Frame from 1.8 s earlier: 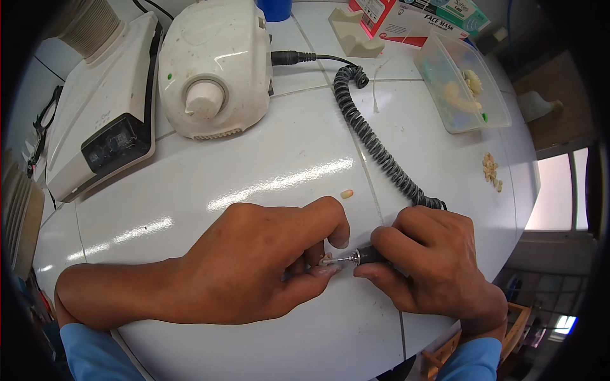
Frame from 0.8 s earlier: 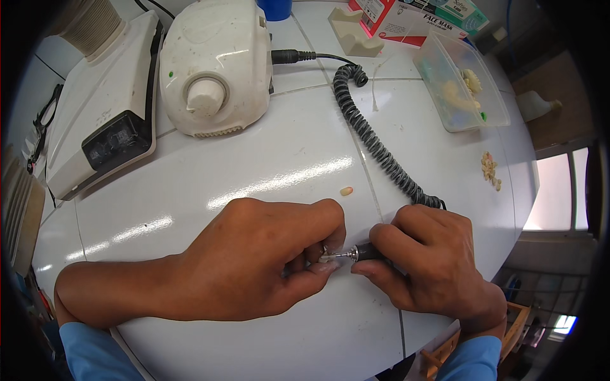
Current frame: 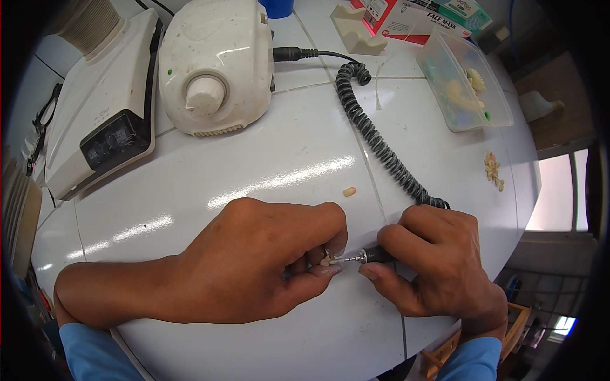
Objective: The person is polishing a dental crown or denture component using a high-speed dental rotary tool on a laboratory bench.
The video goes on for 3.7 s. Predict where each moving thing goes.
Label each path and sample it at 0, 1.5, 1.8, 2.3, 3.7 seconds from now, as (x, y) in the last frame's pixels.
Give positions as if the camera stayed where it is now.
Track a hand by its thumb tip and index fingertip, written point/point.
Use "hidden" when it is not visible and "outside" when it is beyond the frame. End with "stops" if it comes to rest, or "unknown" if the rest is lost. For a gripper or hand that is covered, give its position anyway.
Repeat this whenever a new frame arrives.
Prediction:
left hand: (322, 274)/(321, 255) (320, 273)/(325, 254) (320, 274)/(326, 255) (322, 274)/(327, 254) (323, 271)/(336, 233)

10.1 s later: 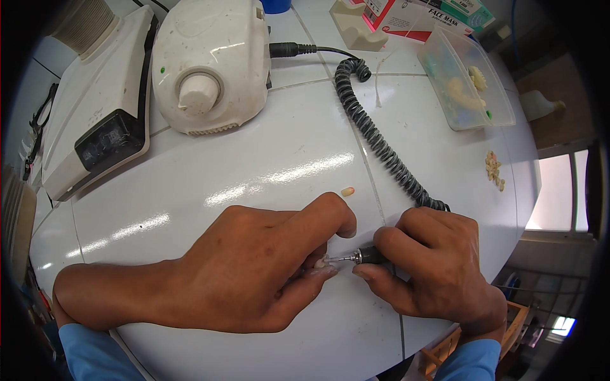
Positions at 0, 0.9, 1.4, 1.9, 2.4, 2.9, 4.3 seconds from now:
left hand: (312, 275)/(337, 232) (313, 273)/(336, 232) (314, 275)/(338, 232) (313, 274)/(336, 232) (324, 271)/(335, 242) (322, 267)/(331, 246) (327, 266)/(323, 250)

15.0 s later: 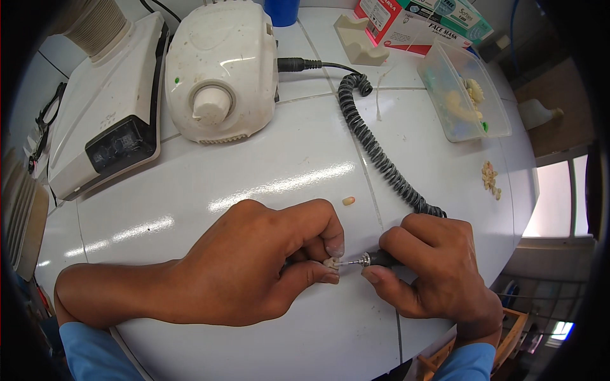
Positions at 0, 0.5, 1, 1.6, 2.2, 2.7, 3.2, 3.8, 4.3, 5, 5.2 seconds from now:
black dental rotary handpiece with coiled cord: (379, 258) (379, 258) (376, 260) (376, 259) (376, 258) (375, 259) (400, 255) (391, 257) (389, 261) (379, 295) (379, 295)
small ivory dental crown piece: (331, 263) (330, 263) (329, 262) (329, 264) (329, 265) (329, 265) (329, 253) (330, 236) (331, 247) (337, 268) (334, 269)
left hand: (319, 274)/(322, 251) (318, 274)/(322, 253) (327, 278)/(322, 258) (327, 281)/(318, 259) (328, 281)/(319, 259) (328, 282)/(319, 261) (325, 268)/(334, 239) (321, 244)/(333, 233) (319, 254)/(324, 241) (327, 277)/(343, 260) (326, 282)/(339, 268)
right hand: (364, 271)/(390, 257) (366, 270)/(390, 257) (362, 271)/(389, 259) (362, 271)/(388, 260) (361, 271)/(387, 260) (361, 273)/(386, 261) (373, 273)/(402, 251) (381, 261)/(392, 242) (376, 262)/(391, 245) (355, 269)/(378, 270) (362, 268)/(374, 267)

